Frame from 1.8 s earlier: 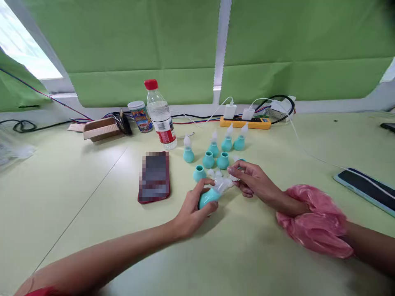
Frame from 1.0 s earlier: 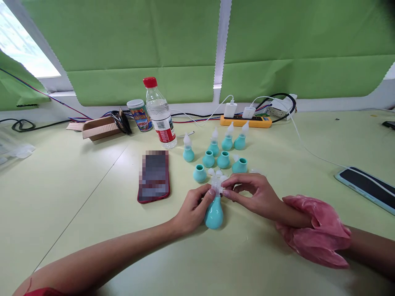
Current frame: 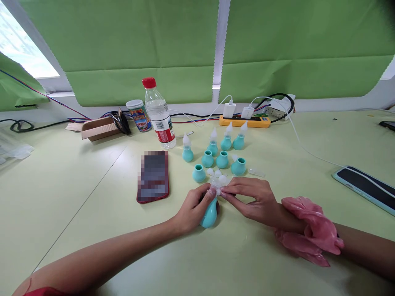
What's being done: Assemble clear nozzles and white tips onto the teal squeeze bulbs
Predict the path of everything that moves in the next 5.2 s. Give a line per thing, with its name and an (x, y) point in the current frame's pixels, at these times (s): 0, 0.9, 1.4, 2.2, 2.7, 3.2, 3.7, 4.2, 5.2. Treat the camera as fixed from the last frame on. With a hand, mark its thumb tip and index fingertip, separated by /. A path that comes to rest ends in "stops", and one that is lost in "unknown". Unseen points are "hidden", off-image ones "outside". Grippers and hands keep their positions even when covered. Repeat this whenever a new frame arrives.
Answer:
teal squeeze bulb: (210, 215) (210, 216) (211, 215) (209, 213) (212, 217) (213, 218) (206, 213) (213, 214) (222, 219)
clear plastic nozzle: (215, 192) (215, 193) (216, 192) (212, 190) (213, 191) (214, 192) (210, 190) (228, 206) (231, 174)
left hand: (217, 189)/(217, 204) (218, 190)/(217, 206) (218, 191)/(219, 206) (212, 188)/(214, 200) (217, 192)/(214, 202) (219, 193)/(216, 204) (217, 192)/(213, 199) (231, 219)/(219, 220) (238, 233)/(233, 212)
right hand: (225, 196)/(219, 196) (225, 200)/(221, 202) (222, 199)/(222, 196) (222, 197)/(220, 195) (223, 200)/(219, 200) (225, 199)/(223, 201) (229, 188)/(228, 192) (221, 209)/(232, 213) (225, 178)/(225, 170)

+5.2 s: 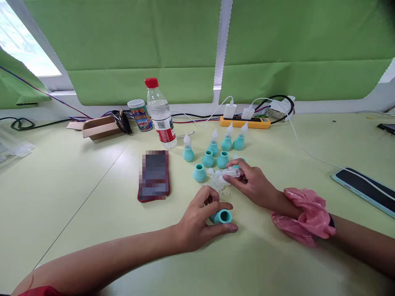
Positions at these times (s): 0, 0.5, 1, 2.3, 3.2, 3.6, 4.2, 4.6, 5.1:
teal squeeze bulb: (222, 217) (215, 198) (214, 196) (252, 143) (245, 152) hidden hidden hidden hidden
clear plastic nozzle: (231, 173) hidden hidden (238, 181) stops
left hand: (238, 230)/(233, 210) (224, 204)/(222, 193) (218, 194)/(214, 187) (216, 210)/(222, 202) (216, 211)/(224, 207) (215, 213)/(224, 208) (216, 215)/(225, 212) stops
right hand: (225, 177)/(226, 169) (221, 189)/(211, 180) (223, 195)/(208, 181) (247, 150)/(252, 140) (247, 147)/(245, 144) (236, 151)/(229, 153) (227, 155)/(234, 160) (233, 156)/(230, 160) (238, 158)/(231, 159)

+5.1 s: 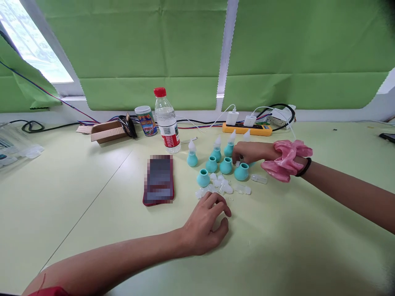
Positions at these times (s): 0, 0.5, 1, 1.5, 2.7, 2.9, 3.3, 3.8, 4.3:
teal squeeze bulb: (242, 149) (242, 149) (242, 149) (241, 150) (243, 218) (243, 216) (244, 213) stops
clear plastic nozzle: (246, 137) (246, 137) (246, 137) (245, 139) (226, 210) (227, 206) (229, 205) (233, 194) (231, 201)
left hand: (222, 221)/(231, 219) (221, 216)/(223, 211) (225, 225)/(231, 216) (237, 249)/(254, 232) (227, 207)/(220, 213) (224, 203)/(221, 209) (225, 202)/(223, 206) (217, 202)/(221, 191) (224, 203)/(232, 194)
right hand: (242, 165)/(234, 165) (241, 163)/(237, 162) (250, 144)/(255, 124) (240, 148)/(242, 146) (235, 223)/(226, 213) (233, 219)/(227, 211) (235, 217)/(232, 214) (235, 207)/(234, 200) (233, 209)/(234, 212)

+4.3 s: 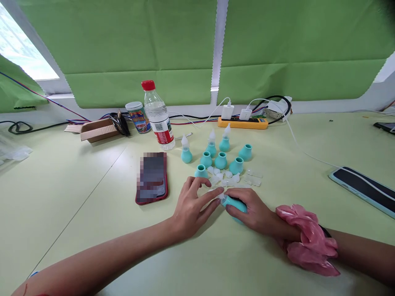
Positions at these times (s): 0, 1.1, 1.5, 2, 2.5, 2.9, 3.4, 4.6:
teal squeeze bulb: (236, 206) (232, 205) (229, 205) (231, 203) (236, 201) (233, 208) (231, 218) (241, 194)
clear plastic nozzle: (223, 197) (221, 191) (219, 191) (219, 191) (229, 180) (219, 198) (215, 212) hidden
left hand: (216, 200)/(224, 190) (215, 196)/(217, 191) (211, 192)/(215, 195) (210, 197)/(211, 201) (209, 188)/(208, 193) (206, 189)/(208, 189) (218, 202)/(204, 217) (215, 209)/(219, 210)
right hand: (225, 205)/(227, 208) (222, 205)/(226, 202) (220, 208)/(223, 200) (222, 204)/(223, 198) (231, 195)/(231, 196) (225, 211)/(227, 207) (224, 221)/(221, 219) (233, 197)/(230, 186)

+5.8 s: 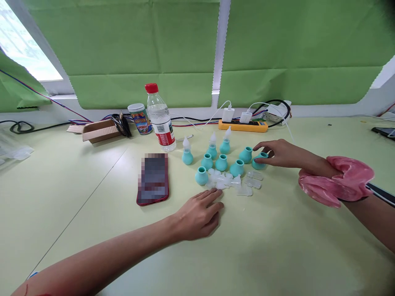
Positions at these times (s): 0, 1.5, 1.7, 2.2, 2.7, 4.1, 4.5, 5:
teal squeeze bulb: (225, 147) (226, 144) (239, 138) (240, 196) (240, 199) (239, 201) (236, 198) (237, 202)
clear plastic nozzle: (228, 136) hidden (224, 131) (221, 189) (221, 190) (221, 191) (220, 192) (219, 194)
left hand: (218, 215)/(224, 209) (219, 217)/(224, 213) (218, 209)/(220, 208) (211, 194)/(206, 190) (214, 195)/(214, 186) (211, 197)/(217, 196) (212, 196)/(217, 199) (216, 209)/(216, 209)
right hand: (255, 161)/(254, 152) (221, 139)/(225, 138) (230, 145)/(232, 138) (230, 196)/(227, 192) (231, 196)/(228, 195) (232, 196)/(224, 196) (230, 195)/(223, 198) (227, 200)/(222, 201)

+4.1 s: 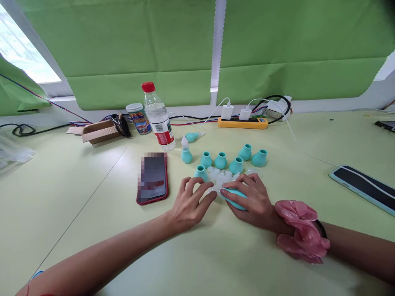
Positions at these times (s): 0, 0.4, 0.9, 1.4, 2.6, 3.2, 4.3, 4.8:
teal squeeze bulb: (236, 199) (234, 196) (235, 200) (235, 199) (239, 198) (236, 226) (231, 136) (226, 148)
clear plastic nozzle: (218, 189) (218, 190) (217, 192) (218, 195) (218, 189) hidden (236, 202) (236, 202)
left hand: (210, 196)/(215, 194) (209, 194)/(215, 197) (214, 207)/(214, 207) (210, 194)/(209, 199) (208, 187)/(210, 188) (219, 208)/(209, 227) (212, 200)/(218, 200) (217, 217)/(225, 210)
right hand: (230, 194)/(222, 194) (228, 193)/(222, 196) (226, 197)/(220, 199) (226, 196)/(222, 196) (227, 196)/(230, 191) (224, 232)/(223, 225) (226, 135)/(228, 130) (204, 127)/(204, 121)

